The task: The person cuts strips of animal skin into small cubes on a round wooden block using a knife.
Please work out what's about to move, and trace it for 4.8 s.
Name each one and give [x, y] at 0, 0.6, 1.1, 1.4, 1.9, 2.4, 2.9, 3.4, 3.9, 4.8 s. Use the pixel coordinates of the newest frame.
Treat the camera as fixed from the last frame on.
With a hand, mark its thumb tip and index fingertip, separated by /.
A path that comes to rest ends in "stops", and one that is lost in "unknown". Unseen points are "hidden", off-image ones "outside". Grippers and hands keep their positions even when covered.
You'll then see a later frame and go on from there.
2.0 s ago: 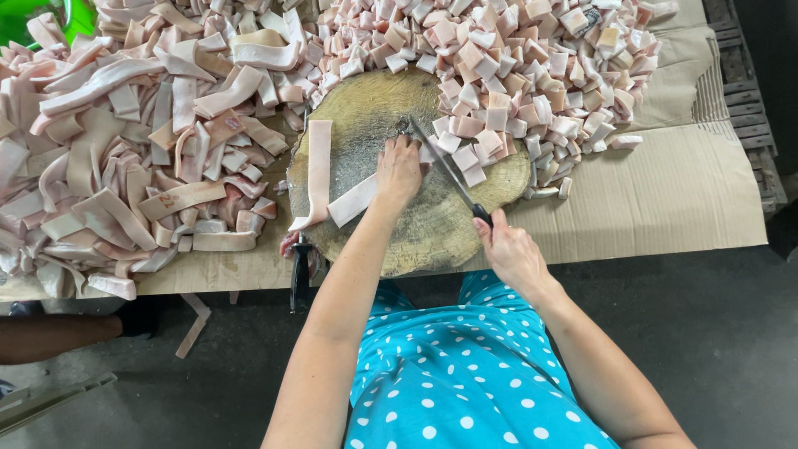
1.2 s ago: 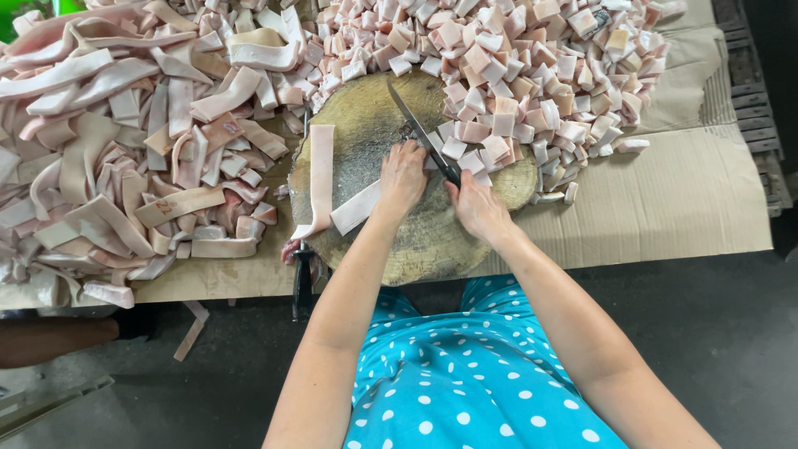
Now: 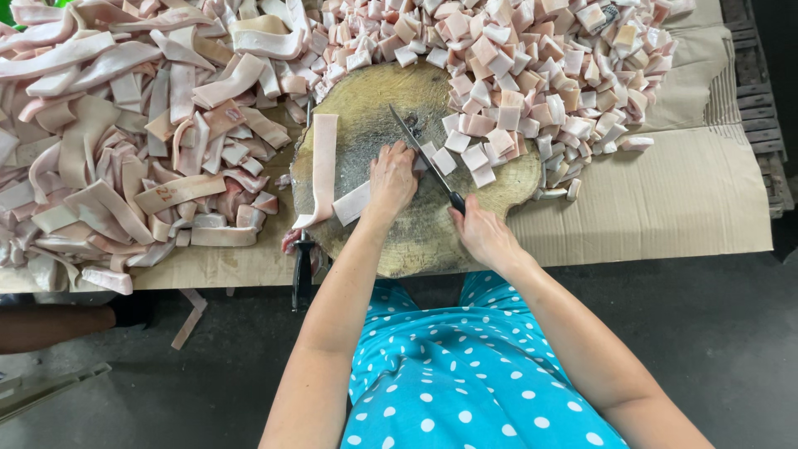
black-handled knife: [428, 161] [438, 138] [453, 170] [448, 170] [440, 181] [409, 131] [430, 156] [449, 166] [443, 195] [421, 143]
pale strip of animal skin: [380, 186] [383, 180] [389, 169] [395, 162] [391, 168] [390, 166] [384, 166] [400, 166] [395, 175] [393, 177]
left hand: [414, 173]/[415, 154] [401, 189]/[384, 152] [398, 167]/[395, 148] [402, 154]/[401, 144] [396, 155]/[404, 148] [399, 154]/[406, 148] [386, 161]/[382, 148] [400, 158]/[402, 146] [396, 159]/[404, 152] [391, 175]/[390, 146]
right hand: [453, 209]/[471, 207] [467, 179]/[480, 183] [477, 212]/[493, 214] [472, 219]/[489, 220] [461, 228]/[479, 224] [434, 180]/[452, 179] [456, 198]/[470, 196] [474, 215]/[490, 218] [467, 241]/[484, 240] [446, 188]/[462, 189]

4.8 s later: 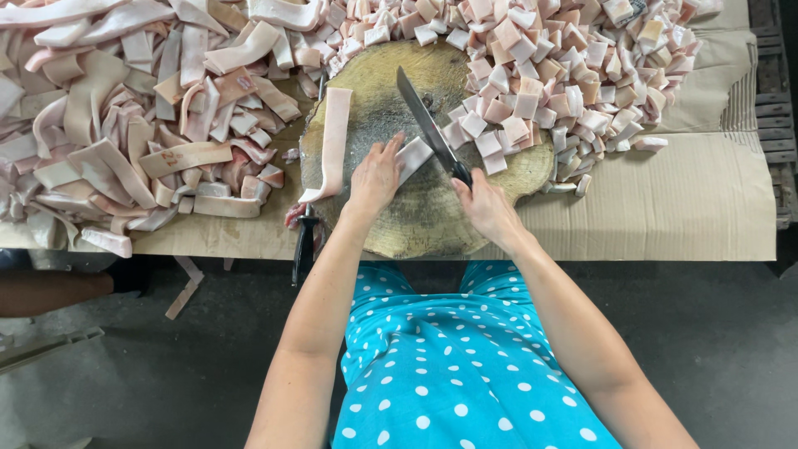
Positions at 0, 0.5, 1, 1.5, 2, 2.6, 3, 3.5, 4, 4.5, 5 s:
black-handled knife: [433, 132] [450, 175] [438, 169] [412, 119] [452, 160] [440, 185] [413, 132] [427, 121] [433, 189] [404, 147] [392, 120]
left hand: [400, 164]/[400, 134] [404, 148]/[411, 140] [400, 154]/[413, 144] [405, 159]/[416, 150] [403, 158]/[404, 142] [396, 158]/[405, 146] [398, 158]/[408, 145] [394, 157]/[400, 134] [387, 156]/[390, 147] [392, 159]/[396, 151] [399, 156]/[398, 152]
right hand: [455, 180]/[471, 182] [474, 228]/[492, 227] [462, 220]/[481, 217] [437, 168]/[454, 166] [471, 209]/[487, 212] [459, 232]/[478, 230] [436, 188]/[453, 184] [447, 172]/[460, 175] [459, 241]/[478, 237] [429, 196]/[447, 190] [416, 164]/[434, 160]

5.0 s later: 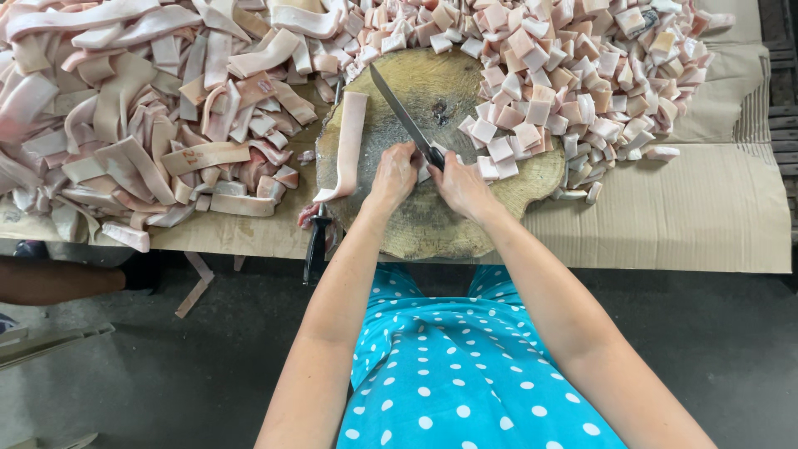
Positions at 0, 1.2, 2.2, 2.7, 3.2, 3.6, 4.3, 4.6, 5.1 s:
black-handled knife: [409, 122] [502, 153] [504, 165] [482, 144] [491, 153] [491, 155] [489, 153] [488, 161] [466, 180]
long pink strip of animal skin: [349, 146] [349, 146] [349, 146] [357, 150] [421, 162] [415, 169] [400, 170] [397, 170] [393, 173]
left hand: [415, 158]/[414, 154] [447, 156]/[444, 144] [428, 71]/[406, 27] [361, 165]/[343, 162] [418, 179]/[425, 155] [400, 191]/[387, 170] [390, 178]/[384, 149] [438, 164]/[432, 137] [429, 151]/[428, 135]
right hand: [432, 167]/[450, 163] [510, 207]/[521, 217] [514, 218]/[525, 223] [500, 190]/[516, 192] [503, 204]/[518, 206] [500, 207]/[518, 208] [501, 209]/[516, 212] [503, 214]/[517, 214] [486, 230]/[503, 233]

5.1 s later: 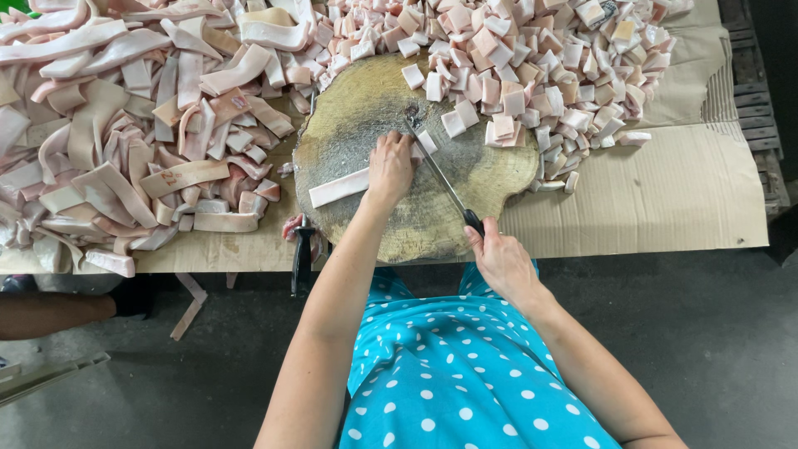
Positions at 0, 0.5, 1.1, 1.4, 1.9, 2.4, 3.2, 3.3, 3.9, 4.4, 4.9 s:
black-handled knife: [445, 181] [433, 167] [424, 155] [456, 153] [451, 169] [446, 178] [445, 151] [452, 158] [445, 189] [418, 143] [445, 162]
long pink strip of animal skin: [370, 178] [369, 184] [369, 179] [368, 179] [387, 168] [385, 175] [385, 169] [390, 168] [395, 182] [390, 183] [402, 170]
left hand: [409, 154]/[407, 138] [412, 162]/[414, 147] [400, 178]/[384, 147] [394, 176]/[377, 165] [406, 149]/[406, 143] [407, 153]/[412, 148] [398, 159]/[401, 146] [406, 158]/[405, 151] [413, 169]/[415, 160] [419, 169]/[417, 157] [411, 160]/[411, 155]
right hand: [468, 229]/[486, 231] [457, 218]/[472, 214] [446, 196]/[463, 191] [478, 194]/[493, 198] [474, 221]/[490, 221] [468, 228]/[485, 226] [470, 196]/[482, 197] [475, 208]/[489, 209] [467, 241]/[484, 238] [442, 191]/[457, 189] [467, 212]/[485, 214]

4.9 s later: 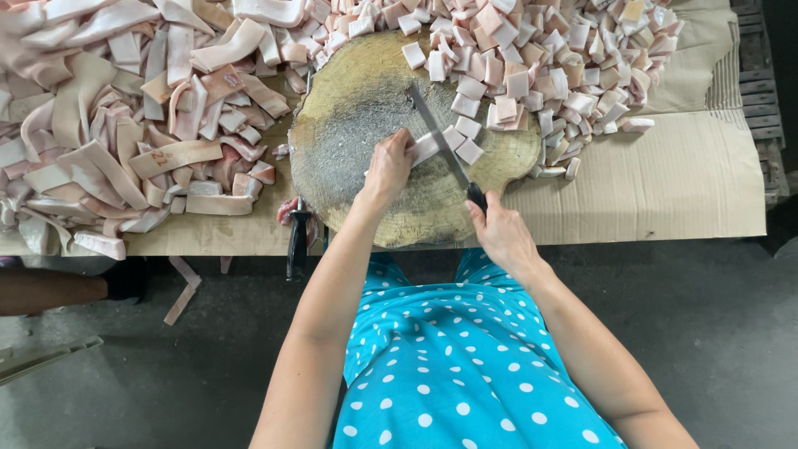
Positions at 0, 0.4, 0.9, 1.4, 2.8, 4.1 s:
black-handled knife: [446, 151] [444, 184] [410, 124] [448, 157] [425, 131] [398, 133]
left hand: [412, 149]/[412, 144] [413, 151]/[411, 145] [414, 155]/[417, 145] [399, 160]/[395, 145] [410, 180]/[401, 137] [406, 170]/[409, 162]
right hand: [468, 203]/[486, 205] [467, 233]/[485, 229] [435, 172]/[451, 169] [473, 206]/[490, 204] [451, 180]/[464, 170] [424, 178]/[439, 172]

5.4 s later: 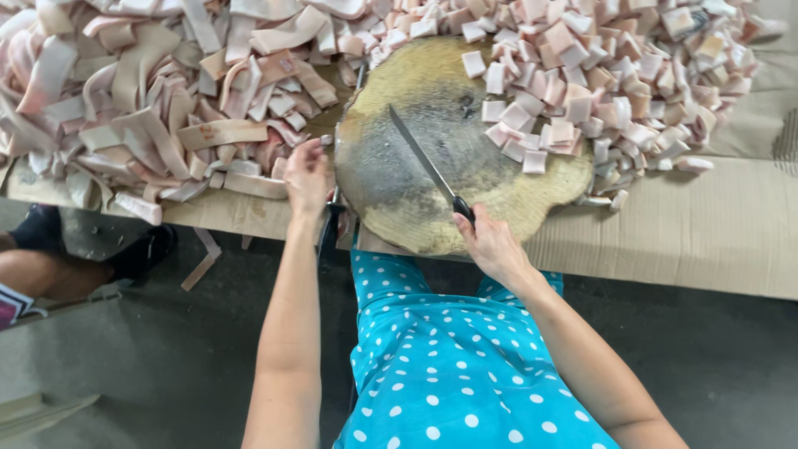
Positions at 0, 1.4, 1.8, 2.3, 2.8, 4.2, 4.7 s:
black-handled knife: [433, 171] [374, 104] [402, 105] [436, 114] [451, 143] [410, 159] [449, 148]
bunch of animal skin strips: hidden [306, 67] [280, 64] [250, 74] [377, 142] stops
left hand: [325, 158]/[320, 141] [313, 85]/[323, 71] [294, 82]/[289, 70] [249, 68]/[253, 46] [410, 119]/[380, 76] [338, 145]/[339, 131] [327, 143]/[337, 113]
right hand: [456, 216]/[470, 219] [394, 148]/[406, 162] [421, 147]/[435, 154] [455, 157]/[470, 169] [464, 189]/[480, 198] [411, 206]/[427, 211] [460, 201]/[473, 206]

